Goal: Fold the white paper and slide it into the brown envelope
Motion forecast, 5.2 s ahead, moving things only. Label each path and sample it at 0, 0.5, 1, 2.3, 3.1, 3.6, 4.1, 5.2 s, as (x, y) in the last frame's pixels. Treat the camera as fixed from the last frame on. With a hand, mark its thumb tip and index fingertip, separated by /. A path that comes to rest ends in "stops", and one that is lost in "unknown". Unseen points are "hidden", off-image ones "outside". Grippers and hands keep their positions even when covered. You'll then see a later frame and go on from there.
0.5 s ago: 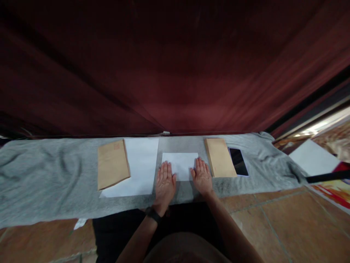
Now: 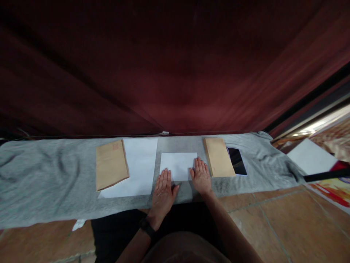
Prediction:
folded white paper: (179, 167) (180, 167) (180, 163) (180, 174) stops
left hand: (178, 186)/(170, 172) (176, 186)/(169, 172) (175, 187)/(168, 172) (165, 174)/(168, 170) (185, 178)/(182, 165) (176, 175)/(170, 163) (185, 178)/(183, 166) (176, 174)/(173, 164)
right hand: (192, 170)/(196, 160) (196, 169)/(199, 164) (198, 163)/(197, 166) (190, 178)/(186, 172) (182, 179)/(180, 167) (190, 172)/(193, 162) (194, 175)/(197, 164) (184, 174)/(186, 163)

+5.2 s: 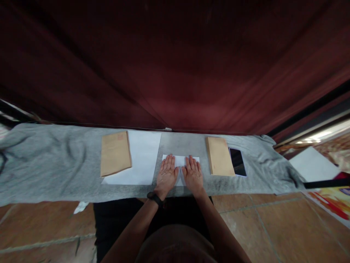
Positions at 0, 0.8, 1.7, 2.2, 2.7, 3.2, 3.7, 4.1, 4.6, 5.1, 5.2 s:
left hand: (176, 169)/(174, 158) (181, 185)/(181, 171) (173, 187)/(172, 172) (173, 166)/(169, 156) (173, 167)/(170, 156) (173, 167)/(169, 156) (188, 186)/(186, 172) (185, 198)/(186, 183) (183, 198)/(183, 187) (182, 196)/(186, 184) (180, 196)/(185, 185)
right hand: (184, 169)/(187, 159) (196, 177)/(199, 165) (191, 192)/(194, 178) (191, 191)/(194, 177) (182, 167)/(183, 158) (192, 168)/(198, 159) (192, 169)/(198, 159) (192, 169)/(198, 159) (180, 184)/(176, 175) (181, 166)/(179, 158) (182, 164)/(180, 157)

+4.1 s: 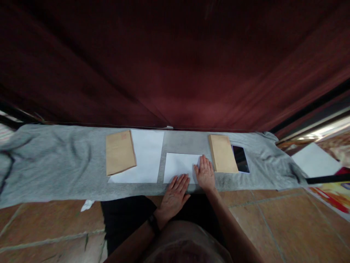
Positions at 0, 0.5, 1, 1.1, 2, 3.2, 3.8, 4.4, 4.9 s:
left hand: (190, 195)/(191, 180) (188, 195)/(188, 184) (186, 193)/(190, 181) (184, 193)/(189, 182) (181, 191)/(180, 176) (180, 167)/(172, 155) (179, 167)/(171, 155) (176, 169)/(171, 157) (168, 168)/(163, 163)
right hand: (195, 167)/(201, 157) (185, 182)/(180, 173) (185, 164)/(182, 156) (186, 162)/(184, 155) (191, 178)/(194, 165) (196, 182)/(201, 168) (197, 182)/(201, 169) unknown

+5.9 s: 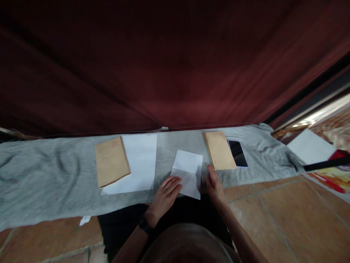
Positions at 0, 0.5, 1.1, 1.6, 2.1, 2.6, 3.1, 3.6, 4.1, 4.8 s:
folded white paper: (186, 172) (186, 172) (186, 170) (182, 170) (182, 169) (181, 168) (180, 166) stops
left hand: (177, 191)/(183, 189) (178, 192)/(187, 182) (173, 189)/(183, 174) (174, 194)/(182, 182) (172, 184)/(173, 184) (170, 173)/(169, 177) (170, 169)/(168, 172) (168, 167)/(167, 171) (168, 164)/(166, 168) (168, 164)/(165, 167)
right hand: (208, 178)/(208, 166) (181, 175)/(176, 167) (196, 159)/(191, 151) (200, 187)/(187, 177) (196, 182)/(192, 179) (195, 171)/(195, 171) (193, 167)/(194, 169) (192, 163)/(194, 165) (192, 160)/(194, 161) (191, 160)/(191, 154)

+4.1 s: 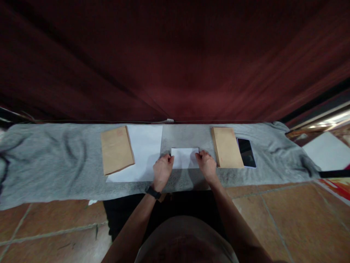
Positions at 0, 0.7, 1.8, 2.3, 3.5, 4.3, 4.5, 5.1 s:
left hand: (172, 157)/(170, 161) (173, 157)/(169, 160) (188, 165)/(183, 153) (187, 164)/(183, 152) (190, 164)/(187, 153) (184, 164)/(179, 152) (179, 165)/(179, 152) (181, 165)/(180, 153)
right hand: (197, 155)/(199, 156) (196, 155)/(197, 149) (190, 162)/(190, 152) (198, 160)/(200, 149) (195, 163)/(196, 152) (191, 162)/(191, 151) (181, 166)/(181, 155) (193, 167)/(195, 155)

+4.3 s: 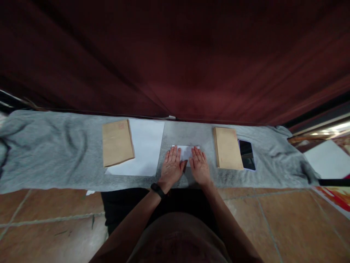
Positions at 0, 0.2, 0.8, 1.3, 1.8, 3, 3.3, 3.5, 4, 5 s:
folded white paper: (185, 156) (186, 156) (185, 156) (185, 155) (185, 156) (187, 156) (188, 157) (187, 157) (179, 143) (185, 162)
left hand: (184, 162)/(179, 150) (179, 163)/(179, 150) (181, 163)/(180, 151) (185, 175)/(183, 161) (188, 162)/(187, 151) (187, 162)/(182, 149) (187, 163)/(182, 149) (187, 163)/(181, 150) (179, 153)/(183, 146) (171, 165)/(172, 157)
right hand: (190, 160)/(191, 150) (181, 164)/(181, 152) (192, 165)/(195, 153) (193, 165)/(195, 154) (195, 166)/(198, 155) (197, 159)/(199, 150) (198, 156)/(200, 153) (196, 156)/(197, 159) (201, 152)/(197, 148) (200, 163)/(199, 159)

